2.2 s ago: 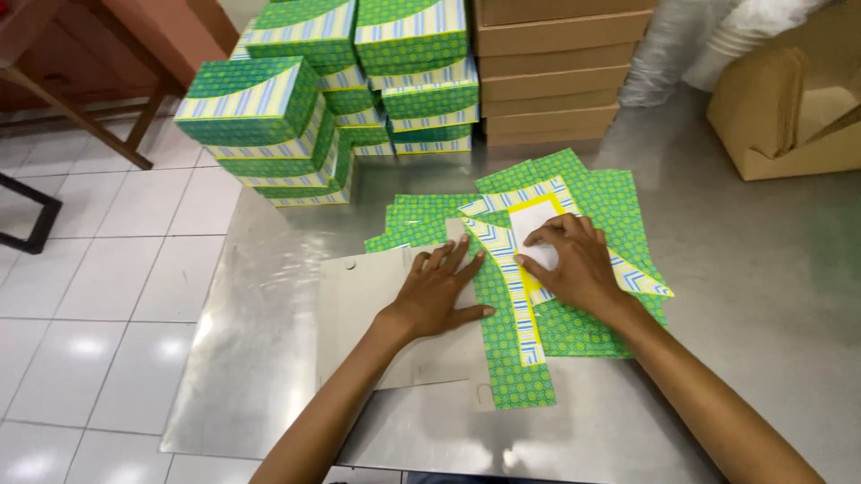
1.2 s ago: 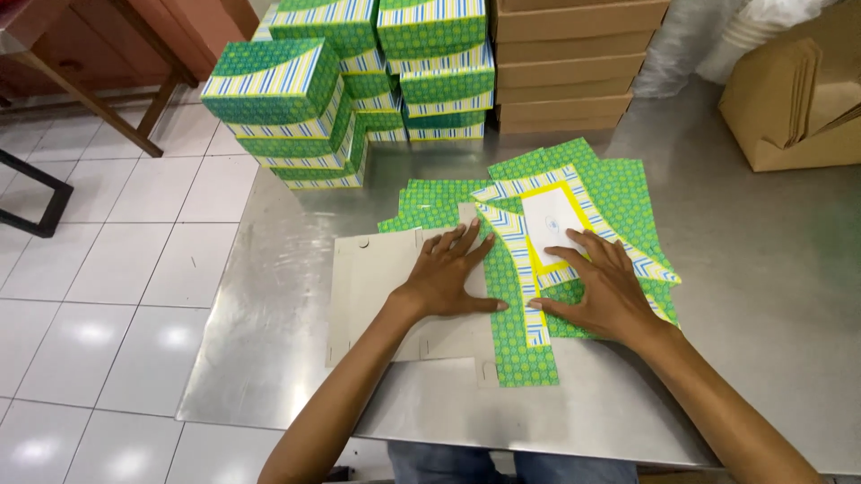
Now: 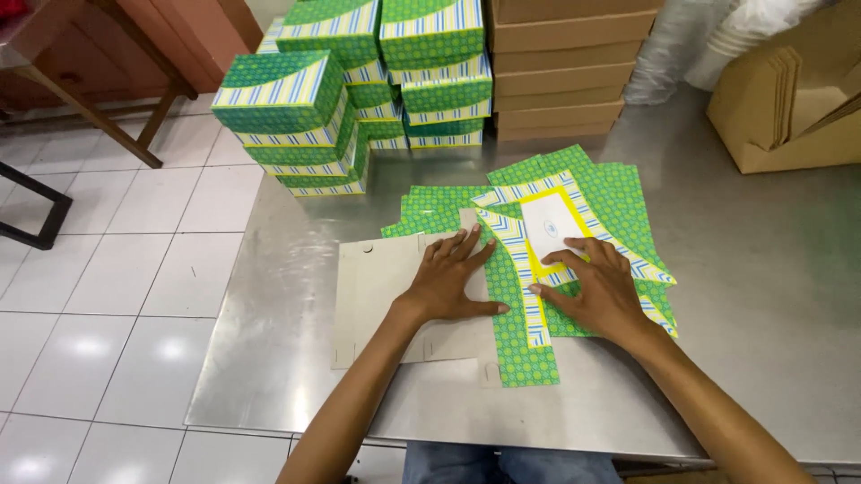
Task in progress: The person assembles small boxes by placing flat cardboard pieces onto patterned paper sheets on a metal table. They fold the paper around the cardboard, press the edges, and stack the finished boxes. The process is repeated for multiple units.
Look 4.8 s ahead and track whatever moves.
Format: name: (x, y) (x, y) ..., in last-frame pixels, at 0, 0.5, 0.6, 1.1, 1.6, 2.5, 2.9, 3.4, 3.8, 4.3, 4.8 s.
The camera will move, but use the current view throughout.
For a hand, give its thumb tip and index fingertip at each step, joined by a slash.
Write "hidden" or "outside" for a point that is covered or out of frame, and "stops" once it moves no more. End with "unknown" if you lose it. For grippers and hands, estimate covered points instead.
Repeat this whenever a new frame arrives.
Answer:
left hand: (507, 312)/(493, 242) (506, 313)/(492, 245) (506, 311)/(492, 245) (506, 310)/(493, 242) (506, 311)/(492, 242) (505, 315)/(494, 244) (504, 315)/(493, 244) (504, 314)/(480, 227) (496, 314)/(461, 210) (489, 313)/(463, 213) (498, 323)/(475, 246)
right hand: (537, 289)/(544, 265) (522, 247)/(549, 246) (523, 246)/(550, 247) (530, 250)/(548, 242) (535, 285)/(535, 238) (529, 253)/(521, 235) (530, 255)/(524, 235) (511, 330)/(490, 253) (496, 312)/(458, 289) (520, 286)/(481, 268) (550, 291)/(549, 279)

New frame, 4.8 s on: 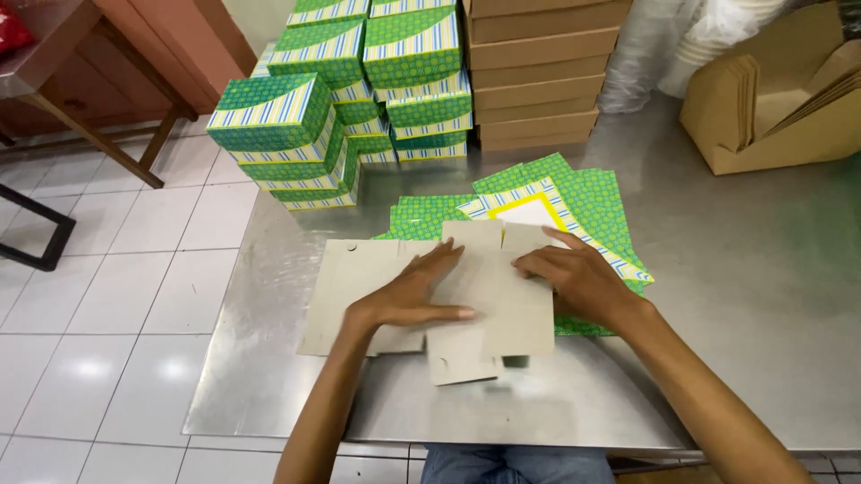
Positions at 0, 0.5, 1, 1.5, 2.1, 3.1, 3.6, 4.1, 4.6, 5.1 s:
flat green patterned box blank with grey back: (441, 298) (433, 307) (436, 286) (461, 310) (441, 317) (437, 309) stops
left hand: (478, 319)/(459, 248) (373, 317)/(377, 297) (395, 234)/(387, 191) (525, 336)/(514, 270) (505, 313)/(478, 239) (500, 311)/(491, 263) stops
right hand: (532, 290)/(530, 278) (520, 263)/(517, 252) (523, 265)/(527, 279) (563, 259)/(543, 254) (517, 350)/(500, 313) (508, 304)/(504, 274) (505, 278)/(503, 247) (519, 331)/(520, 285) (513, 288)/(521, 254) (507, 248)/(519, 220)

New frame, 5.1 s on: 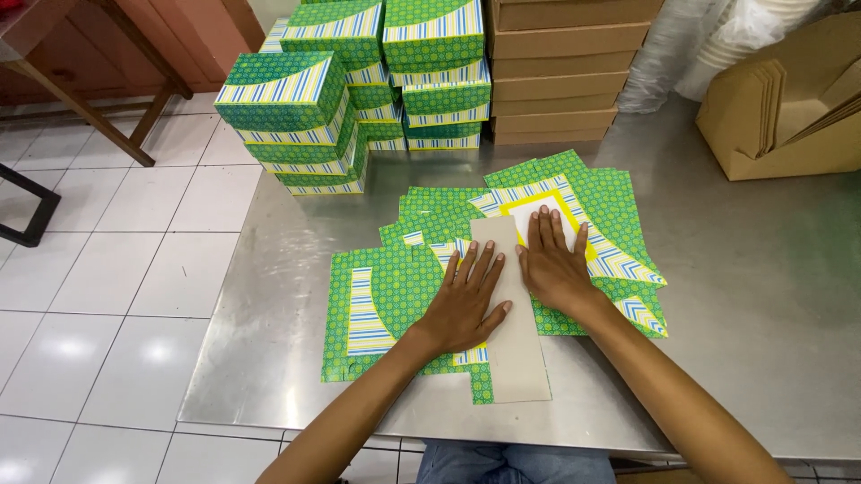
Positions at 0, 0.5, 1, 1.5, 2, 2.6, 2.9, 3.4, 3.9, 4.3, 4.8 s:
left hand: (509, 306)/(505, 261) (511, 306)/(504, 260) (509, 308)/(503, 259) (511, 306)/(504, 256) (510, 306)/(504, 261) (513, 308)/(506, 259) (512, 308)/(506, 260) (511, 308)/(504, 256) (515, 309)/(490, 245) (509, 286)/(482, 237) (513, 302)/(521, 250)
right hand: (519, 246)/(532, 218) (522, 262)/(537, 232) (529, 314)/(543, 272) (532, 338)/(531, 289) (524, 276)/(528, 241) (522, 256)/(539, 223) (532, 295)/(548, 254) (533, 344)/(544, 296) (528, 295)/(542, 253) (538, 278)/(532, 262) (522, 308)/(530, 264)

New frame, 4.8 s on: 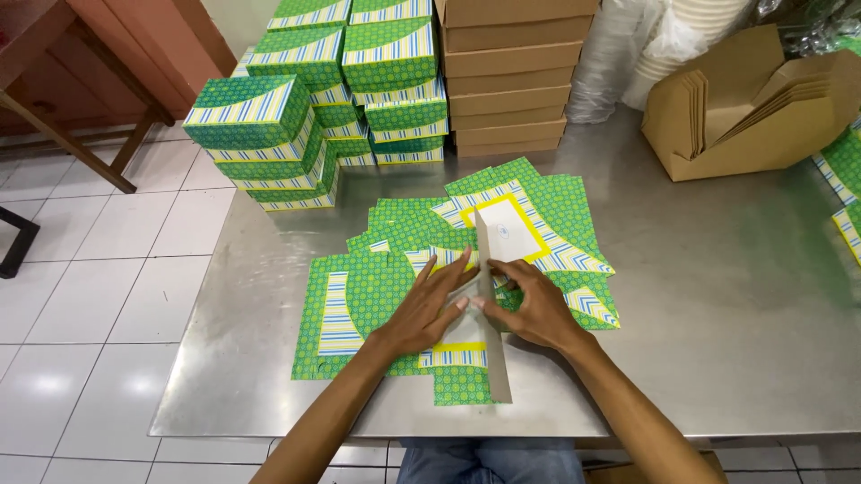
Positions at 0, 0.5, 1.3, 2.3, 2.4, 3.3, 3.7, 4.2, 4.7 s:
flat green patterned box blank with grey back: (417, 309) (442, 252) (479, 261) (469, 266) (470, 266) (465, 262) stops
left hand: (469, 299)/(475, 250) (499, 306)/(496, 244) (386, 225)/(399, 227) (505, 391)/(515, 336) (512, 399)/(522, 345) (520, 391)/(510, 328) stops
right hand: (479, 304)/(487, 264) (544, 247)/(524, 231) (521, 358)/(475, 337) (563, 351)/(554, 313) (567, 346)/(565, 302) (517, 361)/(512, 332) (519, 341)/(516, 316) (512, 311)/(531, 312) (521, 331)/(523, 317)

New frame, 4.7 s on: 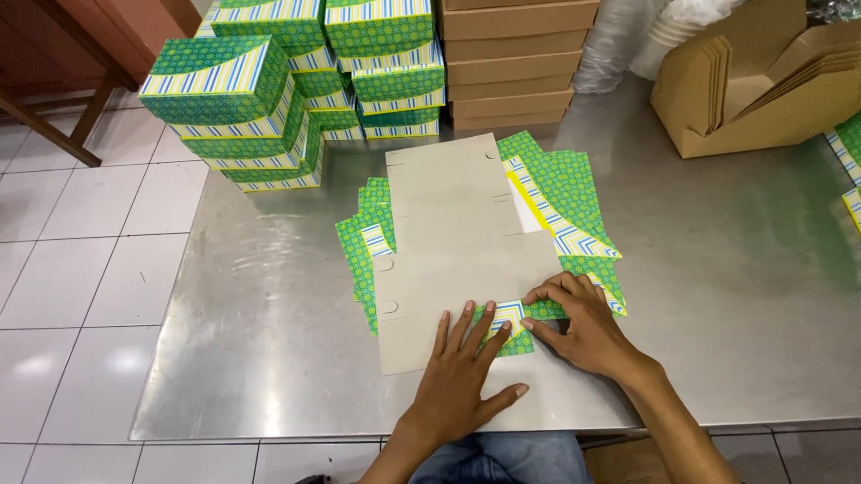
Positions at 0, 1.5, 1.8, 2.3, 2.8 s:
flat green patterned box blank with grey back: (460, 253) (461, 253) (461, 252) (461, 253) (455, 282)
left hand: (525, 386)/(510, 324) (527, 385)/(511, 325) (527, 385)/(511, 326) (527, 386)/(510, 327) (521, 420)/(508, 367)
right hand: (524, 322)/(526, 306) (522, 309)/(522, 288) (524, 328)/(514, 287) (532, 347)/(515, 293) (528, 351)/(531, 309)

